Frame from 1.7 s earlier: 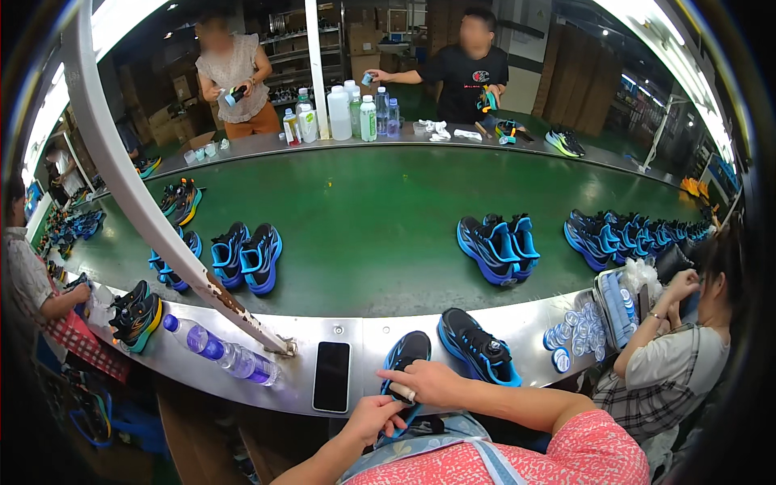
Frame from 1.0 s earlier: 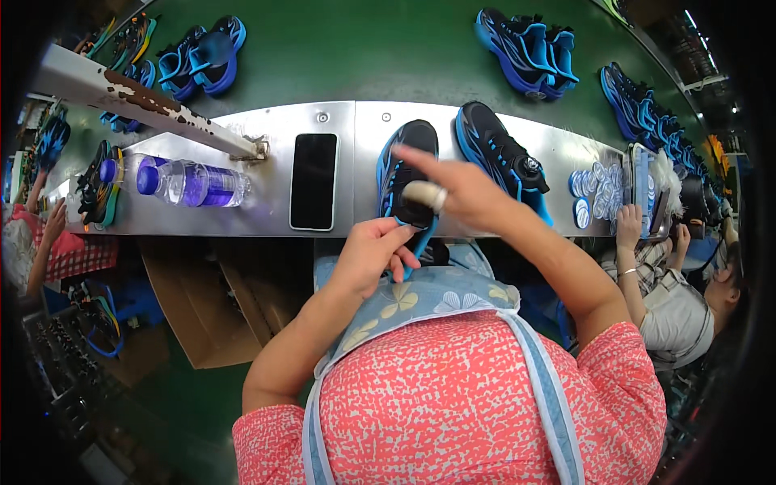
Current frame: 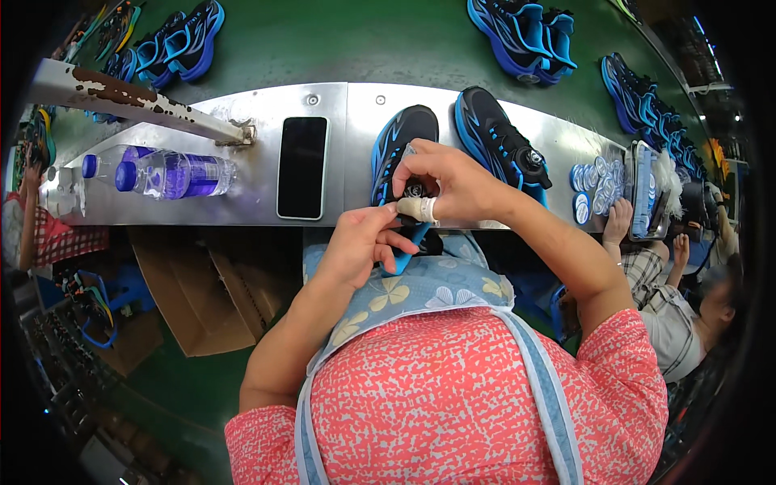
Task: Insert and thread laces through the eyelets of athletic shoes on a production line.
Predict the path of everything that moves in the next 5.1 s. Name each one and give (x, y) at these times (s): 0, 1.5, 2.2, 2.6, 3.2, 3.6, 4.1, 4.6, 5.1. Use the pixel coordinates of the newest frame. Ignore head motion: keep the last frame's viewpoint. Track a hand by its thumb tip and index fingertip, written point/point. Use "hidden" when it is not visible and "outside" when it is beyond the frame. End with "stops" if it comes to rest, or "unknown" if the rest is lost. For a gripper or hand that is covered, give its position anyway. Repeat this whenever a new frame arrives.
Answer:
black and blue athletic shoe: (405, 170) (333, 30) (208, 32) stops
black and blue athletic shoe: (502, 145) (392, 26) (254, 21) stops
black and blue athletic shoe: (506, 39) (506, 39) (375, 134) (366, 140) stops
black and blue athletic shoe: (553, 44) (532, 38) (434, 163) (427, 181) (430, 189) (441, 185) stops
left hand: (391, 203)/(406, 221) (373, 63)/(364, 53) (341, 155)/(340, 124) (405, 232)/(413, 232) (411, 214)/(404, 222) (430, 229)/(433, 239) (430, 226)/(435, 232) stops
right hand: (404, 214)/(400, 190) (525, 78)/(534, 46) (395, 268)/(380, 223) (461, 215)/(436, 166) (447, 213)/(410, 191) (445, 222)/(416, 182) (433, 213)/(411, 176) stops

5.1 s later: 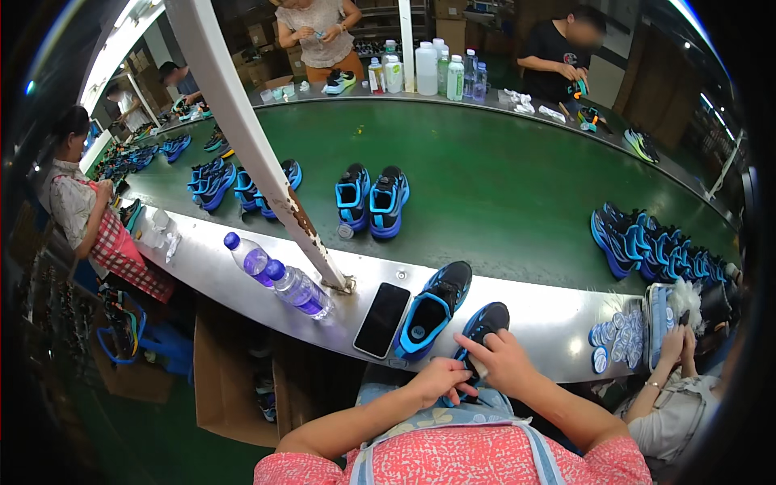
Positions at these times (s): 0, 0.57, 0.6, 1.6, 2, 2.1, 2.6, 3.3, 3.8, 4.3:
black and blue athletic shoe: (433, 309) (433, 309) (433, 309) (433, 309) (433, 309) (433, 309) (440, 311) (457, 334) (457, 327) (455, 326)
black and blue athletic shoe: (480, 343) (477, 342) (476, 342) (480, 339) (482, 344) (482, 344) (521, 331) (529, 325) stops
left hand: (471, 372)/(475, 378) (470, 368)/(476, 375) (469, 368)/(475, 376) (469, 363)/(477, 373) (430, 351)/(439, 351) (430, 354)/(441, 353) (410, 325)/(417, 305) (434, 337)/(433, 346) (442, 355)/(448, 359) (439, 354)/(444, 359)
right hand: (474, 360)/(463, 334) (472, 360)/(462, 331) (470, 357)/(461, 328) (488, 359)/(484, 339) (504, 352)/(507, 319) (508, 334)/(511, 304) (539, 356)/(543, 306) (465, 352)/(448, 331) (448, 346)/(435, 316) (446, 340)/(432, 311)

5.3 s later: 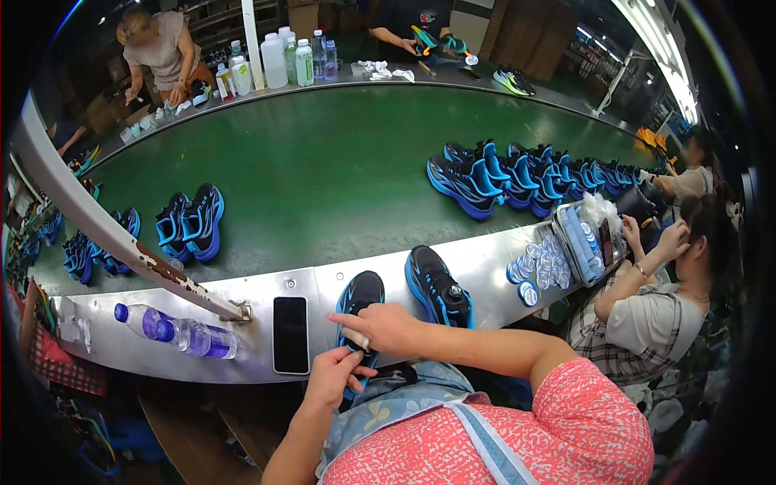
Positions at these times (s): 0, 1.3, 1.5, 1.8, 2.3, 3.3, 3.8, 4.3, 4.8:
black and blue athletic shoe: (359, 318) (358, 325) (361, 324) (361, 324) (360, 321) (359, 317) (359, 326) (225, 215) (214, 224)
black and blue athletic shoe: (439, 291) (439, 291) (439, 291) (439, 291) (439, 291) (439, 291) (401, 316) (265, 209) (253, 211)
black and blue athletic shoe: (461, 186) (461, 186) (461, 186) (461, 186) (461, 186) (461, 186) (461, 186) (420, 190) (371, 269)
black and blue athletic shoe: (481, 169) (481, 169) (481, 169) (481, 169) (481, 169) (481, 169) (481, 169) (444, 164) (441, 234)
left hand: (359, 354)/(367, 356) (353, 346)/(367, 351) (352, 346)/(367, 352) (353, 347)/(368, 353) (351, 341)/(367, 344) (355, 346)/(371, 342) (415, 382)/(407, 346) (269, 226)/(259, 221) (360, 306)/(338, 286)
right hand: (364, 342)/(331, 318) (366, 346)/(358, 334) (371, 344)/(358, 331) (372, 340)/(365, 323) (368, 335)/(366, 320) (362, 337)/(358, 317) (425, 298)/(420, 289) (447, 219)/(438, 198) (399, 321)/(394, 304)

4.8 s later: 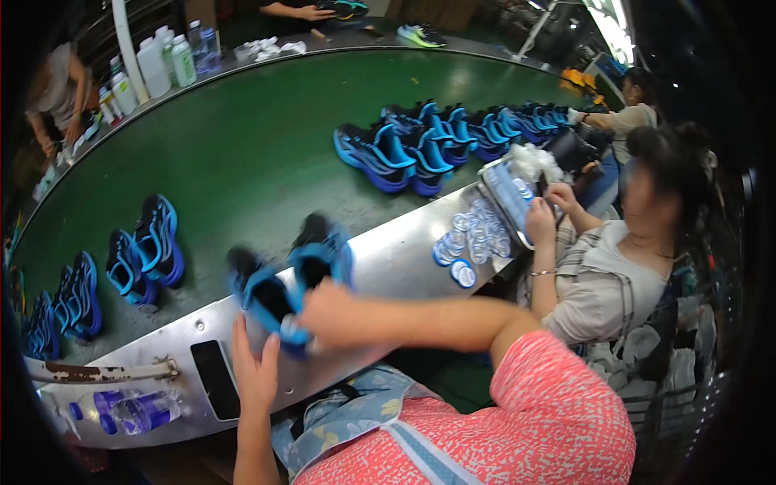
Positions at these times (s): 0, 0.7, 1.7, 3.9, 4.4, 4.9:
black and blue athletic shoe: (267, 297) (231, 367) (231, 367) (231, 367) (231, 367) (245, 366)
black and blue athletic shoe: (321, 258) (285, 383) (279, 400) (290, 380) (293, 393) (293, 393)
left hand: (268, 340)/(242, 319) (297, 403)/(302, 407) (307, 395)/(317, 403) (295, 394)/(316, 395) (261, 408)/(268, 397) (217, 370)/(223, 368)
right hand: (315, 345)/(306, 325) (315, 373)/(274, 361) (303, 380)/(261, 363) (313, 388)/(279, 366) (317, 365)/(273, 356) (263, 361)/(225, 357)

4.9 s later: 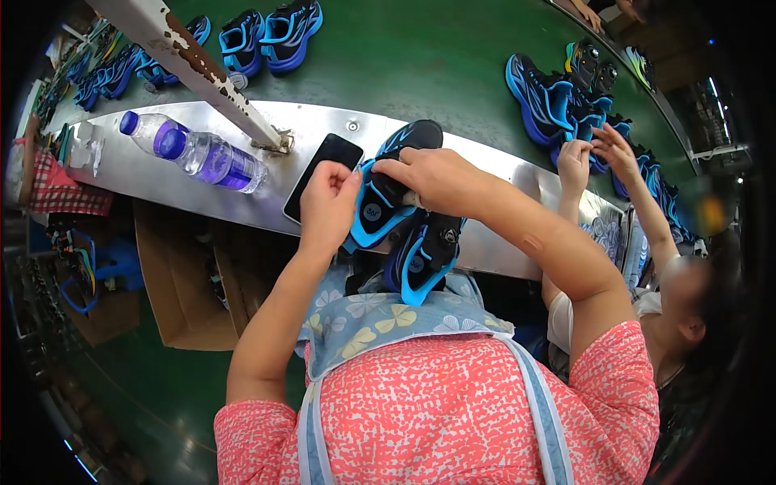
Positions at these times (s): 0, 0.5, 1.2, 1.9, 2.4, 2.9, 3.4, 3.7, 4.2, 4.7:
left hand: (358, 172)/(360, 176) (388, 203)/(391, 214) (390, 206)/(395, 217) (390, 204)/(395, 215) (390, 201)/(398, 211) (385, 201)/(398, 210) (380, 189)/(392, 210) (383, 184)/(396, 201) stops
right hand: (412, 197)/(380, 167) (402, 192)/(375, 155) (395, 186)/(369, 145) (394, 186)/(368, 148) (389, 186)/(363, 154) (397, 191)/(398, 164) (397, 176)/(403, 158) (383, 175)/(379, 159) (388, 172)/(380, 152) (409, 179)/(391, 151)

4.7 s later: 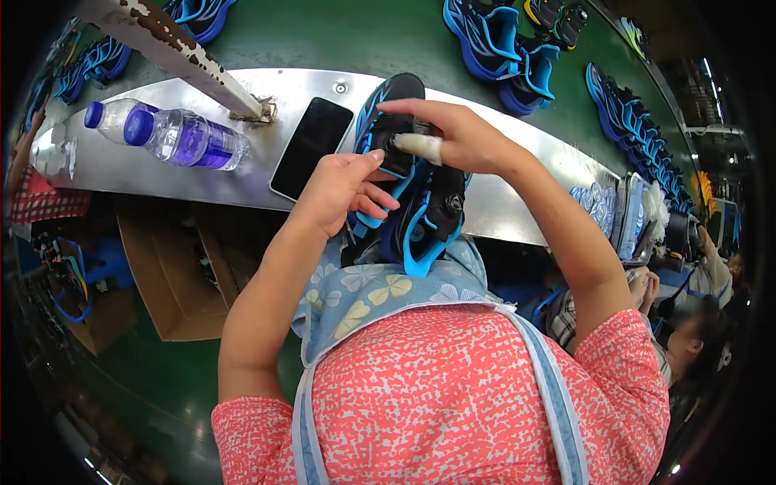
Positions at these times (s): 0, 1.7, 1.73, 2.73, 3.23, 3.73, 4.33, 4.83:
black and blue athletic shoe: (387, 145) (391, 154) (395, 156) outside stops
black and blue athletic shoe: (481, 36) (481, 36) (481, 36) (449, 13) (433, 115) (397, 128) stops
black and blue athletic shoe: (529, 76) (529, 76) (529, 76) (503, 52) (461, 180) (454, 186) (471, 189) (473, 191)
left hand: (382, 151)/(391, 171) (374, 149)/(384, 167) (374, 148)/(384, 167) (470, 54)/(456, 40) (374, 196)/(396, 166) (412, 182)/(407, 184) (458, 215)/(458, 224) (457, 221)/(454, 232)
right hand: (406, 144)/(384, 115) (393, 156)/(391, 130) (394, 158)/(391, 130) (494, 94)/(499, 81) (457, 276)/(443, 248) (474, 208)/(442, 180) (468, 214)/(449, 169) (469, 208)/(458, 166)

